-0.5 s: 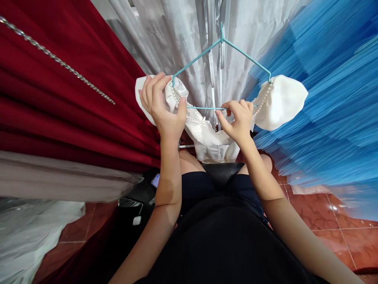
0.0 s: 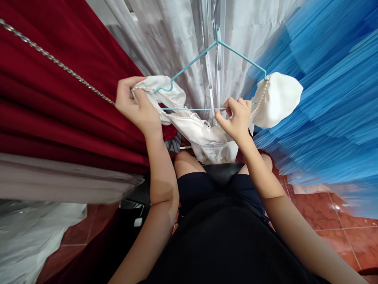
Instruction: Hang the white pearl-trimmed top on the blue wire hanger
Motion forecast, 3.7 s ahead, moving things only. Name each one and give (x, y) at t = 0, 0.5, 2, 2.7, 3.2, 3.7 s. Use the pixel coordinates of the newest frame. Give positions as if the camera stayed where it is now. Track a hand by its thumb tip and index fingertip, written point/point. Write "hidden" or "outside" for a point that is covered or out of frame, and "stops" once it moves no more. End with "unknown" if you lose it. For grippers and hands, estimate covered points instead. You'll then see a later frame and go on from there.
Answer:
white pearl-trimmed top: (207, 136) (204, 138) (223, 141) (228, 145) (216, 139) (205, 151)
left hand: (138, 83)/(144, 83) (140, 122)/(140, 116) (198, 115)/(204, 113) (200, 115)/(208, 112) (201, 116)/(208, 111) (156, 128)/(156, 119)
right hand: (215, 109)/(224, 114) (215, 108)/(222, 113) (268, 83)/(267, 77) (273, 117)/(275, 115) (227, 111)/(228, 114) (226, 110)/(230, 113)

